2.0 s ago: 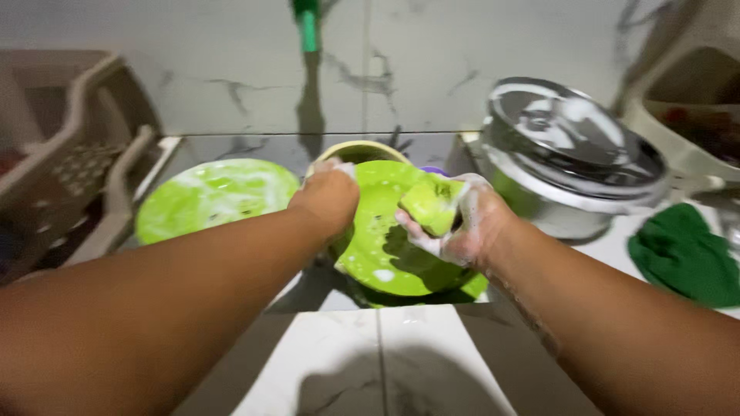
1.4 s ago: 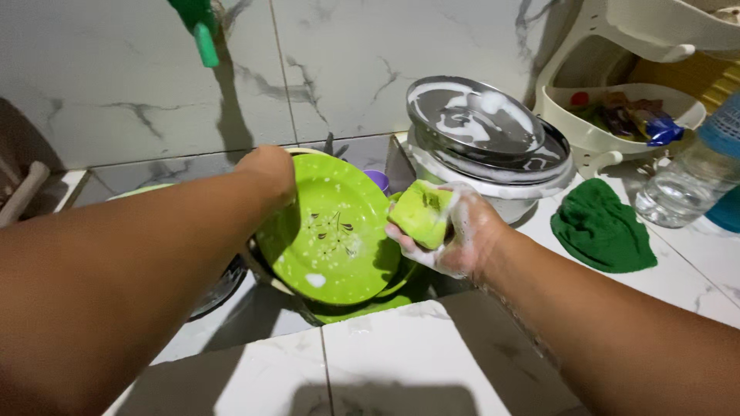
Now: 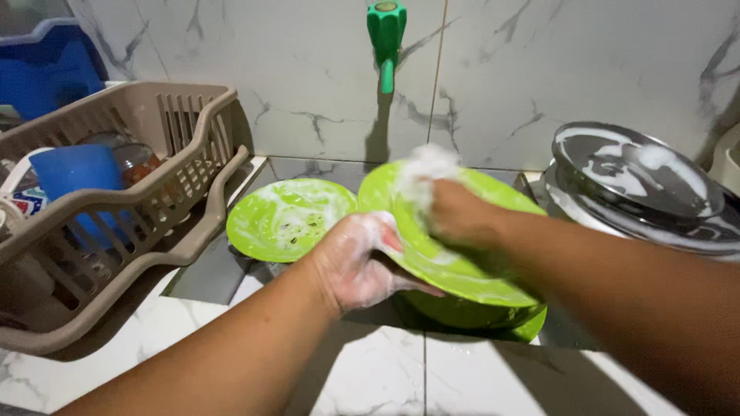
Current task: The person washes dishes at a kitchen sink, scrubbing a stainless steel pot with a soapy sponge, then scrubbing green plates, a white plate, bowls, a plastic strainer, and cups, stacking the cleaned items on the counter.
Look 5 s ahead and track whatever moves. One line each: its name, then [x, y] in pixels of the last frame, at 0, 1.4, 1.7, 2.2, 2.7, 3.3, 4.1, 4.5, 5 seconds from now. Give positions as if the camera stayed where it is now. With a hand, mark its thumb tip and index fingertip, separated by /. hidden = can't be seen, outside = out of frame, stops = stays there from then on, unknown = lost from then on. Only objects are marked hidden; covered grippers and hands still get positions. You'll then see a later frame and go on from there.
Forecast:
green sponge: [421, 185] [381, 197] [455, 173] [449, 170] [452, 135] [386, 244] [515, 255] [508, 249] [418, 212]
green plate: [451, 237] [402, 210] [377, 195] [374, 197] [400, 201] [297, 203] [304, 206] stops
green plate: hidden [467, 294] [467, 294] [467, 294] [467, 294] [467, 294] [468, 252] [458, 238] [479, 245]
left hand: [392, 236]/[428, 216] [331, 159]/[362, 169] [291, 153]/[327, 155] [288, 150]/[329, 149] [358, 149]/[367, 153] [302, 235]/[312, 223] [418, 243]/[410, 209] [417, 210]/[411, 209] [411, 248]/[431, 236]
right hand: [422, 223]/[408, 217] [398, 236]/[381, 209] [450, 168]/[445, 172] [435, 153]/[421, 118] [420, 115]/[405, 116] [388, 218]/[367, 221] [520, 221]/[505, 235] [515, 229]/[500, 222] [429, 224]/[423, 233]

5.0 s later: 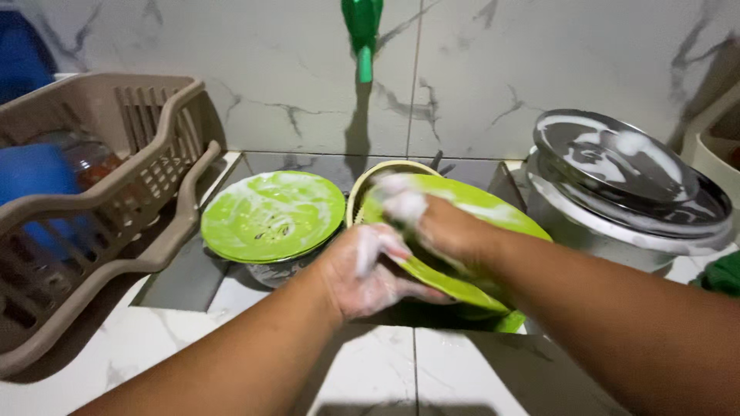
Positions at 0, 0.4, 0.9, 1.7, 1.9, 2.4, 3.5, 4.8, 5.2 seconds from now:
green sponge: [399, 206] [422, 174] [416, 181] [430, 192] [359, 183] [351, 195] [397, 157] [361, 248] [425, 254]
green plate: [462, 240] [440, 246] [446, 241] [354, 196] [375, 220] [367, 176] [379, 205] [269, 203] [261, 205]
left hand: [393, 245]/[414, 231] [370, 250]/[405, 234] [368, 237]/[400, 218] [282, 147]/[308, 149] [322, 148]/[351, 157] [305, 131]/[342, 149] [304, 123]/[342, 151] [281, 242]/[283, 231] [286, 250]/[275, 232]
right hand: [410, 217]/[405, 226] [403, 191]/[402, 181] [400, 209]/[398, 207] [427, 209]/[429, 187] [382, 218]/[361, 192] [357, 220]/[347, 200] [399, 175]/[390, 158] [364, 222]/[343, 232] [431, 229]/[412, 235]

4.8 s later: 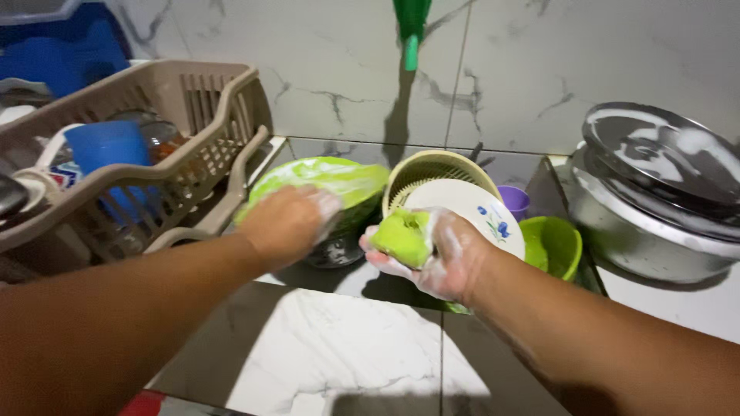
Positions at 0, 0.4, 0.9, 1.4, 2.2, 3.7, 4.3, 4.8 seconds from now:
green sponge: [402, 237] [464, 248] [542, 242] [538, 226] [557, 227] [488, 188] [562, 108] [425, 176]
white plate with blue flowers: [468, 220] [468, 220] [486, 233] [484, 234] [474, 235] [488, 230] [469, 173] [447, 217]
left hand: [326, 224]/[329, 214] [328, 234]/[318, 216] [427, 219]/[423, 215] [422, 208]/[417, 204] [414, 221]/[411, 215] [429, 230]/[472, 218] [388, 157]/[414, 173] [400, 160]/[421, 172]
right hand: [406, 211]/[386, 219] [472, 224]/[452, 229] [554, 230]/[544, 220] [544, 223]/[538, 211] [560, 227]/[558, 203] [442, 201]/[438, 214] [523, 120]/[517, 119] [451, 193]/[447, 169]

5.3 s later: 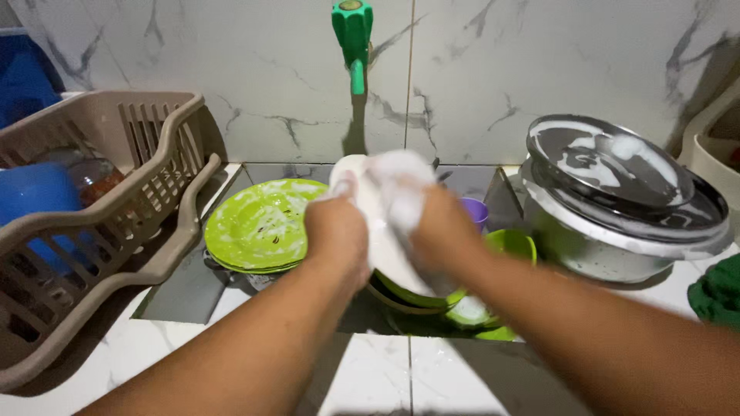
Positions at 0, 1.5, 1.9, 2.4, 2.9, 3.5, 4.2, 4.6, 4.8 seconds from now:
green sponge: [399, 196] [410, 245] [505, 167] [673, 98] [609, 111] [555, 123] [415, 186] [412, 208] [361, 219]
white plate with blue flowers: [387, 225] [253, 213] [275, 205] stops
green bowl: [410, 291] [410, 291] [410, 291] [410, 291] [410, 291] [439, 240] [423, 194] [340, 227] [389, 230]
round steel lid: [609, 162] [609, 162] [609, 162] [645, 151] [611, 180] stops
left hand: [340, 172]/[361, 179] [274, 242]/[279, 234] [463, 169]/[457, 171] [552, 146]/[540, 134] [427, 181]/[420, 190] [375, 231]/[368, 232] [367, 174]/[376, 164] [323, 181]/[336, 174] [341, 188]/[359, 188]
right hand: [416, 206]/[400, 181] [411, 227]/[408, 240] [519, 168]/[503, 140] [683, 103]/[666, 77] [575, 157]/[563, 155] [585, 109]/[578, 107] [416, 190]/[395, 163] [412, 234]/[397, 223] [372, 240]/[358, 232]

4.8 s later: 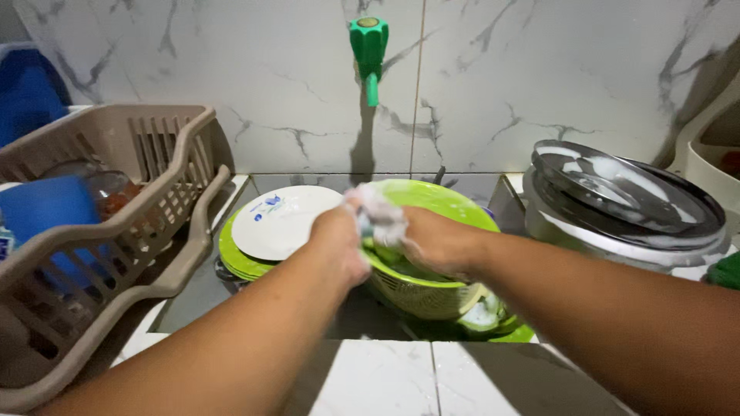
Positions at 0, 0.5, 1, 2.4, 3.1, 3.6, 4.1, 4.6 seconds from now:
green sponge: [379, 224] [389, 247] [460, 204] [392, 241] [481, 233] [518, 215] [458, 177] [429, 188]
green bowl: [428, 231] [410, 239] [391, 210] [377, 167] [290, 210] stops
green bowl: [488, 312] [488, 312] [488, 312] [488, 312] [488, 312] [495, 278] [427, 221] [366, 202]
left hand: [358, 195]/[375, 195] [354, 195]/[388, 209] [315, 182]/[345, 176] [393, 209]/[382, 195] [417, 230]/[415, 229] [479, 231]/[476, 243] [399, 174]/[407, 202] [313, 164]/[339, 166]
right hand: [391, 245]/[376, 237] [412, 285]/[369, 232] [454, 202]/[448, 206] [400, 207]/[378, 215] [483, 209]/[473, 216] [512, 227]/[505, 199] [419, 159]/[411, 156] [413, 170]/[399, 166]

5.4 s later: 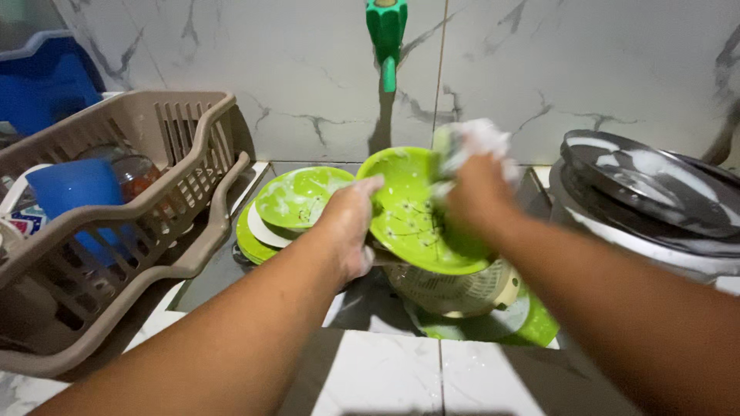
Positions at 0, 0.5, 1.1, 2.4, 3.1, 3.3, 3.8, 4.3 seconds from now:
green sponge: [456, 156] [430, 176] [408, 218] [442, 211] [514, 266] [510, 257] [508, 274] [562, 285]
green bowl: [425, 211] [432, 214] [411, 205] [298, 187] [313, 186] stops
cream plastic strainer: [451, 283] [451, 283] [451, 283] [451, 283] [454, 214] [464, 205] [471, 248] [476, 260]
left hand: [379, 184]/[394, 192] [370, 160]/[406, 182] [360, 152]/[395, 174] [267, 157]/[266, 165] [402, 193]/[397, 180] [424, 185]/[434, 178] [402, 247]/[396, 238] [412, 304]/[412, 303]
right hand: [433, 198]/[444, 188] [422, 210]/[420, 188] [419, 239]/[396, 223] [423, 222]/[434, 208] [508, 249]/[511, 250] [503, 245]/[510, 249] [510, 249]/[514, 249] [561, 289]/[536, 265]

